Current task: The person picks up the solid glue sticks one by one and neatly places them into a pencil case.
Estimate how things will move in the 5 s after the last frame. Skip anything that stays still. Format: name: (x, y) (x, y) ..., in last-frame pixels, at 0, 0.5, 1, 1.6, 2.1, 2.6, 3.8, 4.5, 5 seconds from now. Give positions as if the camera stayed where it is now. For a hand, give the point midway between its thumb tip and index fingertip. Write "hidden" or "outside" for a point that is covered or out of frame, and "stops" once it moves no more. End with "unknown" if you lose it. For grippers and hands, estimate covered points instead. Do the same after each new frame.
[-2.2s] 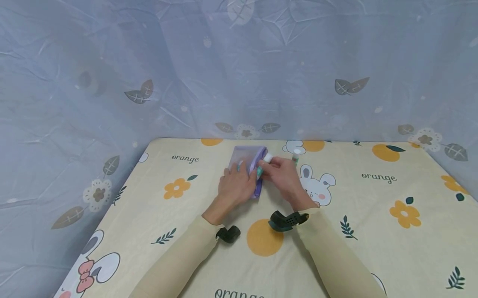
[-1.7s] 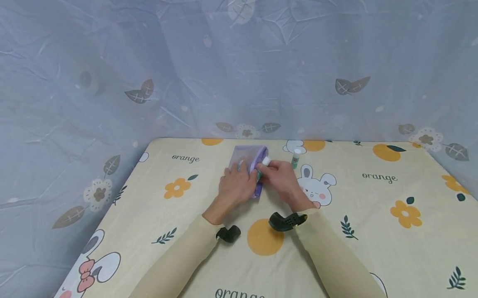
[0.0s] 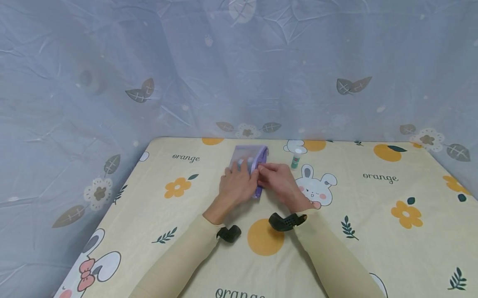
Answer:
right hand: (257, 166) (257, 166) (259, 164) (262, 157) (266, 150) (275, 143) (301, 135) (298, 144) (294, 150)

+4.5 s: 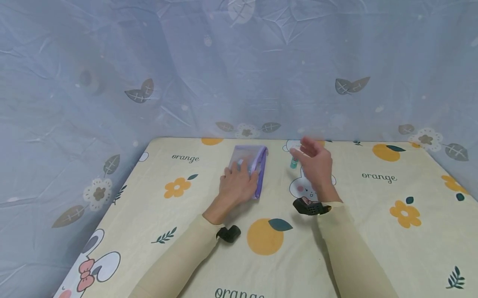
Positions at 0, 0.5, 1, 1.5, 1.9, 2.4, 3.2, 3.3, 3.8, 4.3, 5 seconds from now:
white and green glue stick: (295, 160) (295, 160) (295, 159) (295, 159) (295, 160) (293, 160) (283, 161) (281, 162) (278, 162) (277, 162) (271, 164)
right hand: (297, 144) (293, 150) (292, 153) (292, 156) (293, 156) (291, 155) (281, 156) (280, 156) (276, 157) (274, 157) (270, 158)

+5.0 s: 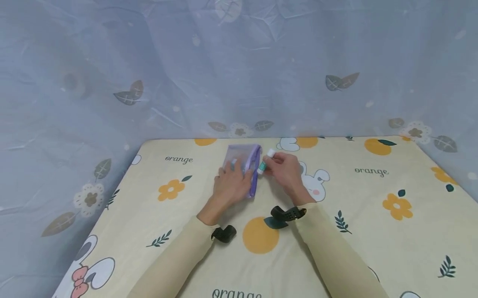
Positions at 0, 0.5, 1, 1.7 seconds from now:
white and green glue stick: (265, 162) (260, 166) (256, 167) hidden
right hand: (264, 157) (258, 161) (256, 162) (252, 165)

